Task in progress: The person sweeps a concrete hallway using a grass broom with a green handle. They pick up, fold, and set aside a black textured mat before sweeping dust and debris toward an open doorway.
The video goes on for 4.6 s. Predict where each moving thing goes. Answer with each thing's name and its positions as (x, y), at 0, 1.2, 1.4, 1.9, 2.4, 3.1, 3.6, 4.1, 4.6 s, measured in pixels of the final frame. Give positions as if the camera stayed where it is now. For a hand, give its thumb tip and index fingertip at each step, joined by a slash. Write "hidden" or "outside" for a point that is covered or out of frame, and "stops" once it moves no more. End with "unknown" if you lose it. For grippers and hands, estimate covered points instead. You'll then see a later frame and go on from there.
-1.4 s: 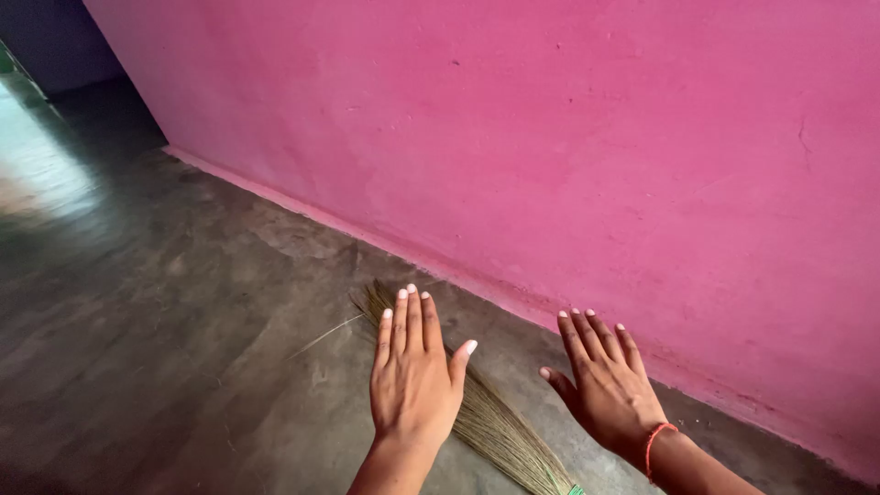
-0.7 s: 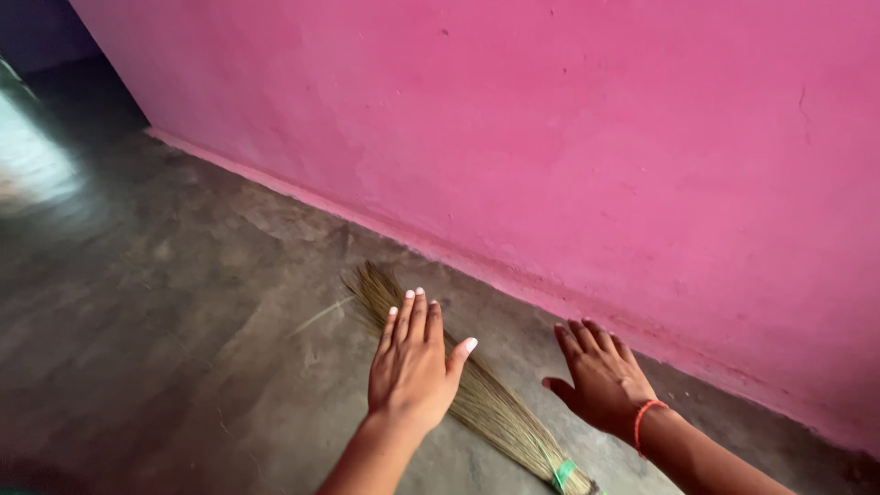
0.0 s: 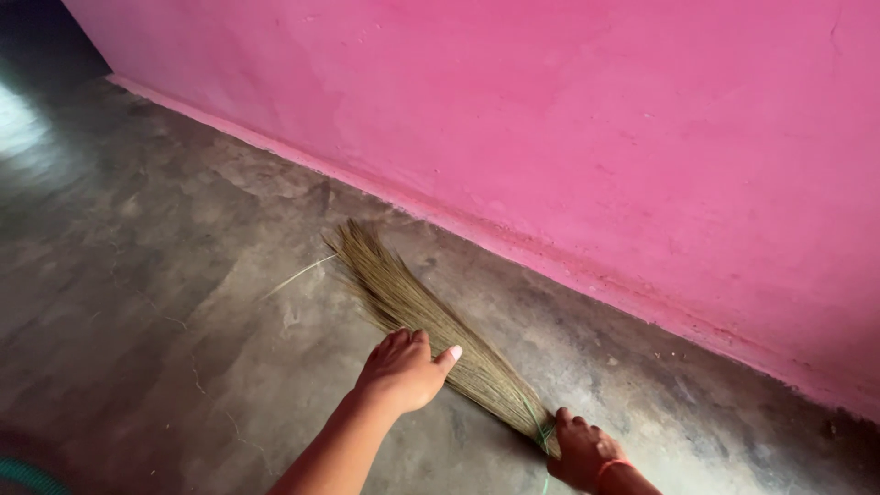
grass broom with green handle: (547, 435) (298, 223) (360, 258) (188, 208) (145, 260) (160, 244) (178, 168) outside (113, 240)
left hand: (455, 348)/(417, 328) (376, 253)/(387, 273) (367, 268)/(370, 277) (310, 273)/(314, 288) (265, 276)/(288, 279) (275, 255)/(286, 264) (165, 260)/(170, 273) (184, 278)/(188, 288) (189, 283)/(194, 293)
right hand: (551, 462)/(561, 420) (445, 304)/(454, 286) (434, 330)/(446, 311) (333, 272)/(339, 271) (324, 346)/(323, 305) (329, 376)/(335, 328) (323, 314)/(330, 316) (310, 302)/(320, 294) (307, 356)/(318, 344)

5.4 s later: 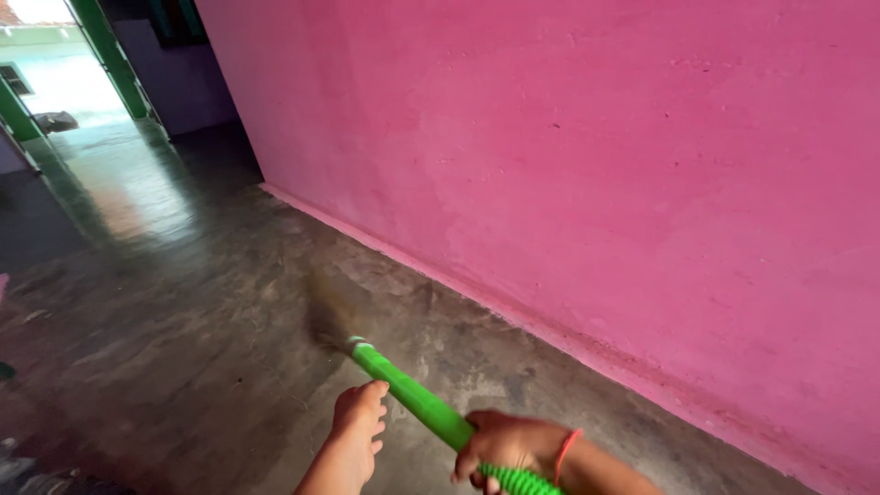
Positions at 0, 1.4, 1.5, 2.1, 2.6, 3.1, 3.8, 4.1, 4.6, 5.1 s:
grass broom with green handle: (363, 353) (393, 344) (409, 348) (427, 304) (353, 361) (422, 380) (464, 324) (462, 371) (491, 325) (402, 363)
left hand: (383, 384)/(377, 391) (435, 376)/(449, 392) (418, 386)/(451, 398) (360, 399)/(378, 417) (364, 393)/(385, 410) (389, 412)/(370, 448) (480, 396)/(472, 386) (458, 402)/(460, 415) (437, 394)/(438, 407) (427, 383)/(428, 388)
right hand: (454, 486)/(453, 454) (444, 392)/(453, 422) (445, 407)/(464, 417) (479, 406)/(488, 409) (444, 489)/(447, 475) outside (511, 416)/(533, 416) (503, 475)/(523, 464) (516, 409)/(536, 415) (454, 454)/(469, 463)

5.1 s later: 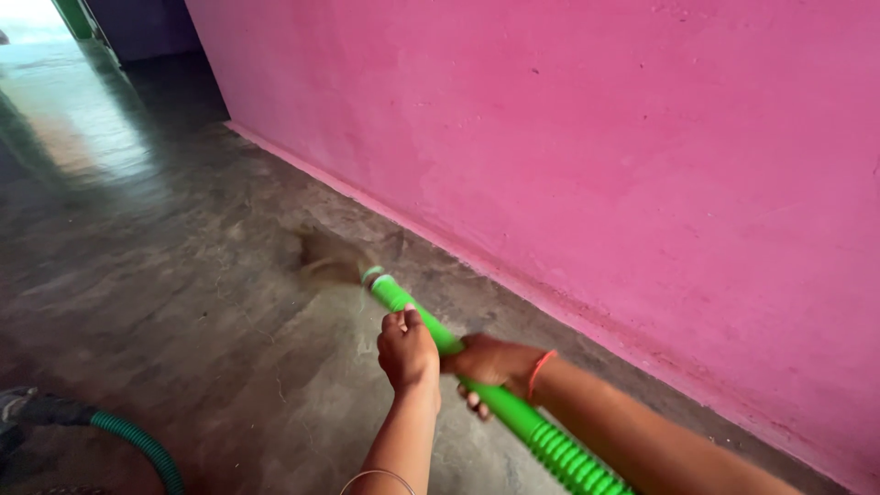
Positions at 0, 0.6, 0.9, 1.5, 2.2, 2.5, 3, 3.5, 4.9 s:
grass broom with green handle: (384, 287) (419, 301) (433, 254) (272, 338) (366, 269) (381, 257) (403, 297) (467, 251) outside
left hand: (408, 306)/(409, 313) (441, 311)/(448, 320) (393, 331)/(400, 349) (252, 393)/(269, 414) (435, 304)/(441, 317) (426, 323)/(407, 315) (417, 454)/(390, 419) (463, 451)/(435, 392) outside
right hand: (433, 367)/(447, 376) (462, 373)/(477, 388) (469, 319)/(489, 343) (326, 390)/(360, 399) (431, 310)/(425, 355) (468, 312)/(461, 331) (556, 492)/(552, 443) outside/(601, 419) outside

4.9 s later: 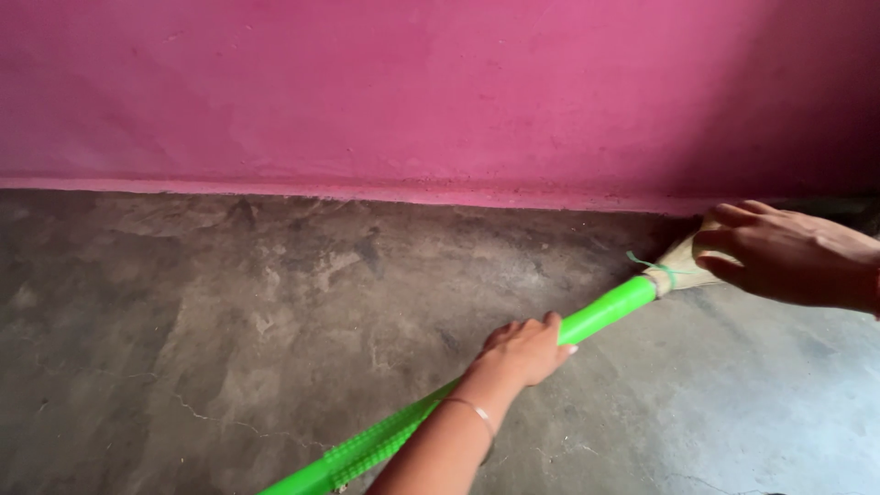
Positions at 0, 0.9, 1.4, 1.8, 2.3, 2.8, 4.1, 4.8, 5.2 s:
grass broom with green handle: (642, 289) (290, 317) (145, 295) (324, 329) (118, 322) (7, 172) outside outside outside
left hand: (571, 346)/(551, 328) (236, 415)/(210, 411) (213, 391)/(192, 418) (323, 429)/(295, 436) (185, 368)/(205, 395) (211, 197)/(237, 221) (131, 128)/(126, 139) (89, 130)/(61, 136) (67, 107)/(37, 112)
right hand: (705, 269)/(698, 255) (517, 273)/(518, 267) (500, 277)/(504, 268) (499, 280)/(499, 271) (464, 268)/(460, 259) (296, 278)/(322, 239) (268, 105)/(257, 76) (235, 100)/(226, 71) (238, 69)/(227, 43)

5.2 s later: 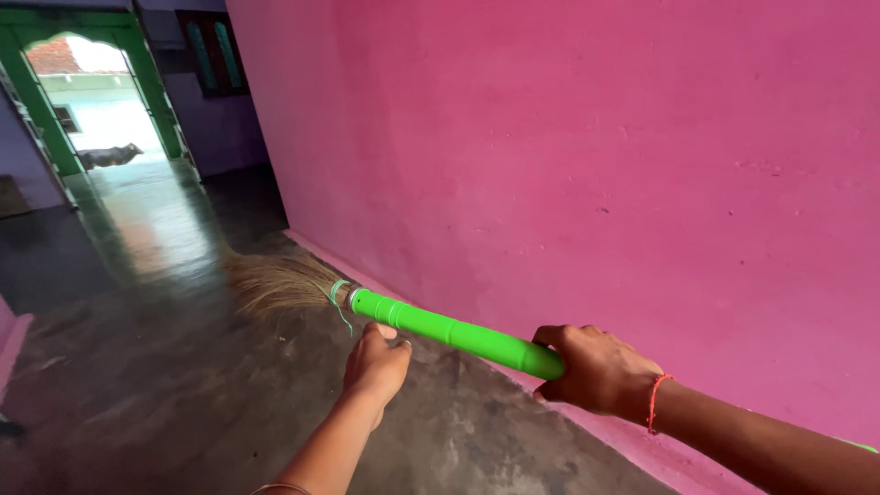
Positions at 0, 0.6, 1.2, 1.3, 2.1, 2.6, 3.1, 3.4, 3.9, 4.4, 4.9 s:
grass broom with green handle: (363, 301) (285, 241) (117, 142) (96, 138) outside outside outside outside outside hidden hidden
left hand: (406, 345)/(389, 334) (351, 326)/(335, 322) (218, 221)/(245, 234) (214, 218)/(230, 231) (151, 259)/(145, 261) (89, 293)/(67, 293) outside outside outside outside unknown
right hand: (540, 398)/(540, 360) (415, 357)/(430, 339) (296, 303)/(309, 294) (281, 299)/(293, 287) (178, 292)/(194, 287) (127, 318)/(140, 314) (4, 383)/(20, 375) outside outside outside outside

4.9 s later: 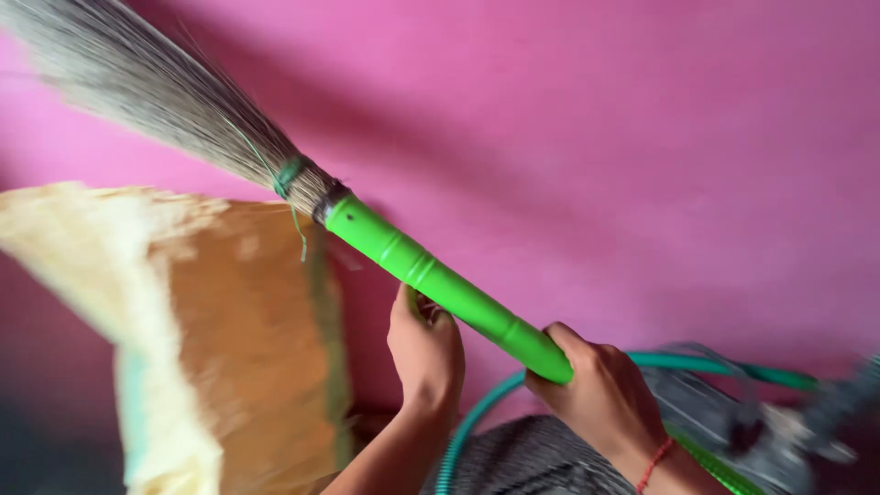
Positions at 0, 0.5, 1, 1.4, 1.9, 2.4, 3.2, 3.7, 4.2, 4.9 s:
grass broom with green handle: (345, 216) outside outside outside outside outside outside outside outside outside
left hand: (434, 307)/(432, 282) (138, 467)/(126, 421) outside outside outside outside outside outside outside outside
right hand: (533, 364)/(548, 351) (264, 462)/(282, 449) outside outside outside outside outside outside outside outside

